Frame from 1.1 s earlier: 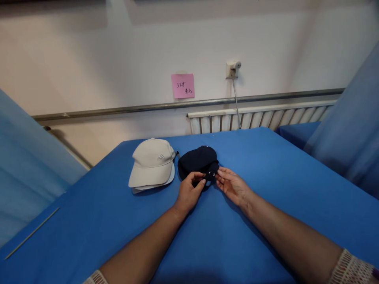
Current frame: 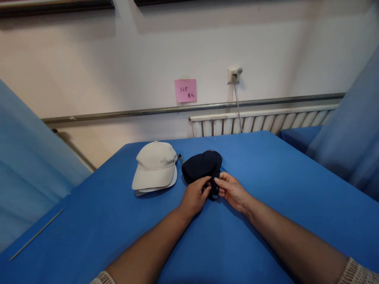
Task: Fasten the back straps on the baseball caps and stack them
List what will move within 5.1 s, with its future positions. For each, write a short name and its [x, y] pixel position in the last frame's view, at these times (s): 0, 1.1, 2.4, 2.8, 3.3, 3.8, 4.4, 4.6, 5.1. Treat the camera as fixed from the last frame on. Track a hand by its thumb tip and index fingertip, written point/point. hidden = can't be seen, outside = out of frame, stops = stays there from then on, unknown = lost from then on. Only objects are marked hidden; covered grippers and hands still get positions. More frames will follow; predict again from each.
left hand: [210, 188]/[213, 179] [202, 182]/[204, 181] [210, 184]/[210, 183] [211, 183]/[211, 182] [210, 181]/[207, 181] [213, 183]/[210, 185] [210, 184]/[207, 188] stops
right hand: [216, 179]/[220, 182] [213, 182]/[218, 184] [217, 180]/[222, 180] [217, 180]/[221, 180] [216, 180]/[220, 180] [215, 180]/[220, 179] [213, 181]/[218, 182] [213, 182]/[219, 182] [211, 186]/[216, 185]

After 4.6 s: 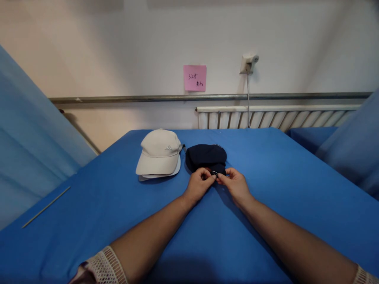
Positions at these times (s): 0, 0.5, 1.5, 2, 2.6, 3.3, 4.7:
left hand: [216, 176]/[210, 180] [215, 175]/[209, 179] [215, 175]/[212, 176] [214, 175]/[212, 175] [214, 178]/[215, 175] [213, 179]/[216, 172] [210, 173]/[211, 169]

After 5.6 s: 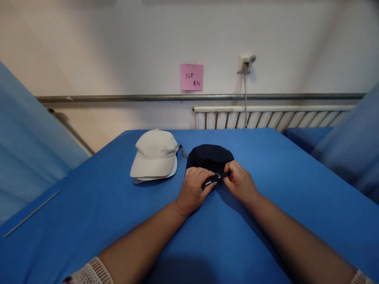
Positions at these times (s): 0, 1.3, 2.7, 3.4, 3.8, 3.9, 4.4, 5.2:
left hand: [215, 183]/[215, 178] [212, 180]/[214, 177] [210, 175]/[212, 176] [212, 180]/[212, 179] [210, 179]/[211, 176] [210, 179]/[211, 177] [210, 179]/[211, 177] [209, 182]/[212, 183]
right hand: [227, 176]/[225, 174] [223, 179]/[220, 176] [217, 181]/[217, 183] [216, 185]/[217, 183] [217, 185]/[216, 182] [218, 184]/[217, 182] [224, 177]/[224, 176] [222, 183]/[216, 179]

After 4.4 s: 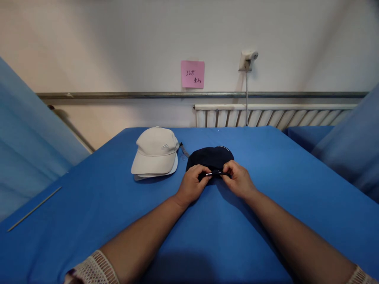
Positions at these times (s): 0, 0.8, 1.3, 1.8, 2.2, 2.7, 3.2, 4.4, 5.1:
left hand: [210, 176]/[211, 174] [209, 179]/[212, 180] [212, 183]/[216, 182] [213, 184]/[218, 181] [213, 183]/[220, 178] [216, 184]/[222, 177] [220, 189]/[221, 183] [219, 187]/[223, 183] [217, 185]/[222, 180]
right hand: [224, 175]/[224, 173] [222, 180]/[216, 177] [224, 182]/[219, 179] [225, 180]/[222, 175] [226, 177]/[225, 176] [227, 177]/[224, 176] [224, 180]/[222, 178] [225, 178]/[222, 177] [226, 178]/[224, 176]

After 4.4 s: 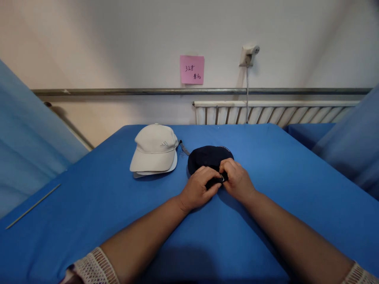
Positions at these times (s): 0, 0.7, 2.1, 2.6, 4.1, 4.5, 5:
left hand: [219, 185]/[222, 180] [216, 183]/[222, 178] [214, 179]/[216, 170] [211, 174]/[215, 173] [211, 172]/[210, 170] stops
right hand: [225, 175]/[221, 174] [226, 175]/[223, 174] [221, 170]/[217, 173] [217, 177]/[217, 175] [220, 172]/[220, 176] [218, 177]/[217, 173] [226, 176]/[221, 174]

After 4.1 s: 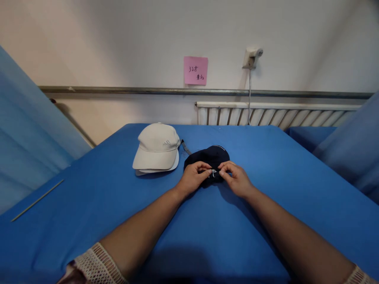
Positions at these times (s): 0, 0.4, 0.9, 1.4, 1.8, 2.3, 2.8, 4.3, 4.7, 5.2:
left hand: [213, 172]/[212, 170] [212, 171]/[211, 169] [212, 174]/[211, 170] [213, 176]/[214, 171] [208, 178]/[212, 177] [220, 184]/[218, 170] [214, 180]/[216, 175] [208, 184]/[204, 189] [207, 183]/[203, 188] [198, 174]/[201, 175]
right hand: [222, 172]/[222, 175] [219, 177]/[218, 172] [228, 176]/[223, 173] [220, 180]/[218, 180] [230, 176]/[226, 173] [229, 175]/[226, 173] [217, 185]/[212, 174] [215, 197]/[219, 186] [219, 185]/[219, 187] [221, 195]/[223, 191]

